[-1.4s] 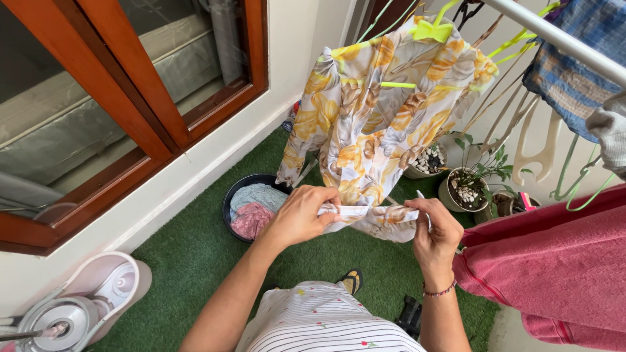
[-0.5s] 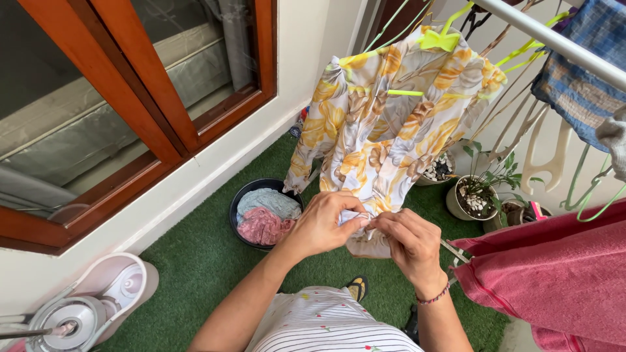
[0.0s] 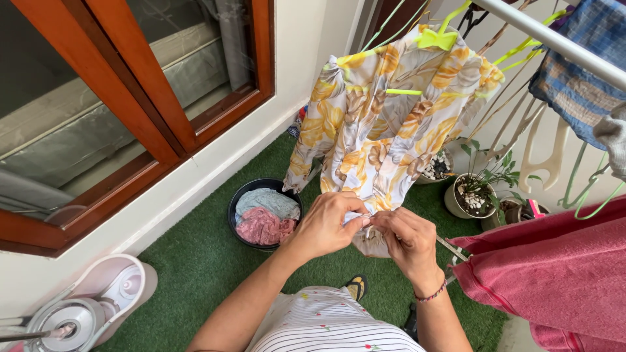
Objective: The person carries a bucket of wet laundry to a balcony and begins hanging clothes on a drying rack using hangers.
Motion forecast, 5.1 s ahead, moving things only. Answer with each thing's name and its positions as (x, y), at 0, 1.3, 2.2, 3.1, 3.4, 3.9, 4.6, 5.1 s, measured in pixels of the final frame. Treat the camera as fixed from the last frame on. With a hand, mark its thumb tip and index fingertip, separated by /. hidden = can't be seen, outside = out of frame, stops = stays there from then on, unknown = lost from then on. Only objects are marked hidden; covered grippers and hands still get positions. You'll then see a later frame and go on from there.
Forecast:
yellow floral blouse: (379, 143) (381, 139) (380, 118) (369, 114) (378, 121) (380, 121) (374, 119) (372, 189)
neon yellow plastic hanger: (428, 59) (428, 59) (428, 59) (419, 46) (426, 49) (429, 52) (431, 50) (396, 128)
left hand: (365, 222)/(363, 213) (351, 214)/(348, 210) (306, 99)/(296, 79) (289, 56)/(291, 49) (317, 50)/(342, 27) (386, 55)/(381, 44) (396, 23)/(387, 22) (357, 117)/(359, 112)
right hand: (381, 224)/(377, 219) (365, 223)/(367, 214) (439, 115)/(446, 102) (465, 61)/(469, 62) (466, 64)/(467, 69) (453, 67)/(460, 70) (455, 93)/(445, 98) (436, 198)/(412, 168)

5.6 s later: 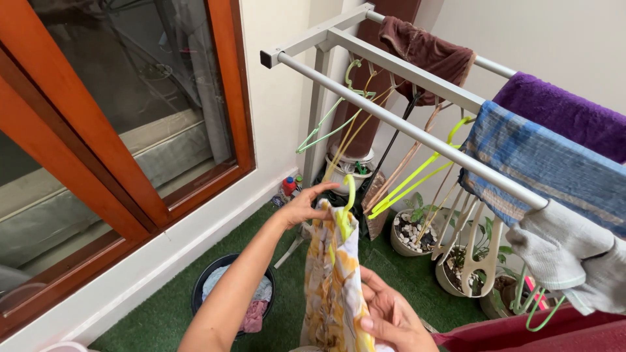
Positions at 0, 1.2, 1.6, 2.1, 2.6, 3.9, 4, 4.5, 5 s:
yellow floral blouse: (335, 284) (330, 178) (324, 184) (339, 169) (328, 160) stops
neon yellow plastic hanger: (343, 223) (373, 111) (373, 109) (362, 106) stops
pink lace garment: (252, 316) (252, 316) (252, 316) (252, 316) (252, 316) (179, 310) (179, 311) (96, 283) (58, 265)
left hand: (332, 219)/(340, 187) (324, 184)/(330, 175) (312, 182)/(325, 182) (317, 225)/(318, 218) (283, 305)/(276, 300) (223, 332)/(220, 325) (220, 330)/(217, 324) (188, 274)/(167, 255) (169, 205)/(167, 210)
right hand: (363, 321)/(343, 270) (339, 151)/(357, 129) (338, 146)/(357, 126) (316, 187)/(345, 165) (294, 287)/(297, 269) (242, 323)/(242, 316) (236, 307)/(237, 301) (200, 241)/(196, 238) (241, 187)/(236, 194)

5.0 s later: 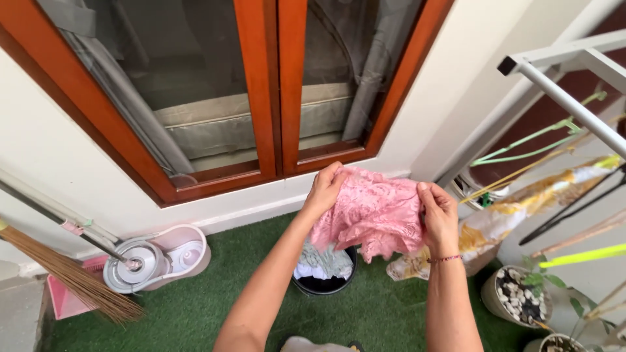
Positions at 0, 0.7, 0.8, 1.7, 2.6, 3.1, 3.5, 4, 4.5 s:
pink lace garment: (374, 213) (445, 222) (450, 225) (433, 245) (469, 252) (496, 254) (491, 243) (421, 231) (433, 231)
left hand: (348, 173)/(342, 176) (373, 186)/(381, 160) (379, 185)/(381, 163) (388, 142)/(383, 144) (397, 207)/(388, 204) (421, 237)/(425, 222) (438, 228)/(436, 222) (408, 139)/(427, 152) (345, 190)/(357, 171)
right hand: (423, 185)/(415, 190) (490, 192)/(483, 191) (488, 193)/(484, 191) (480, 192)/(479, 193) (494, 167)/(477, 162) (502, 164)/(487, 151) (505, 163)/(492, 147) (483, 169)/(469, 161) (552, 161)/(540, 152)

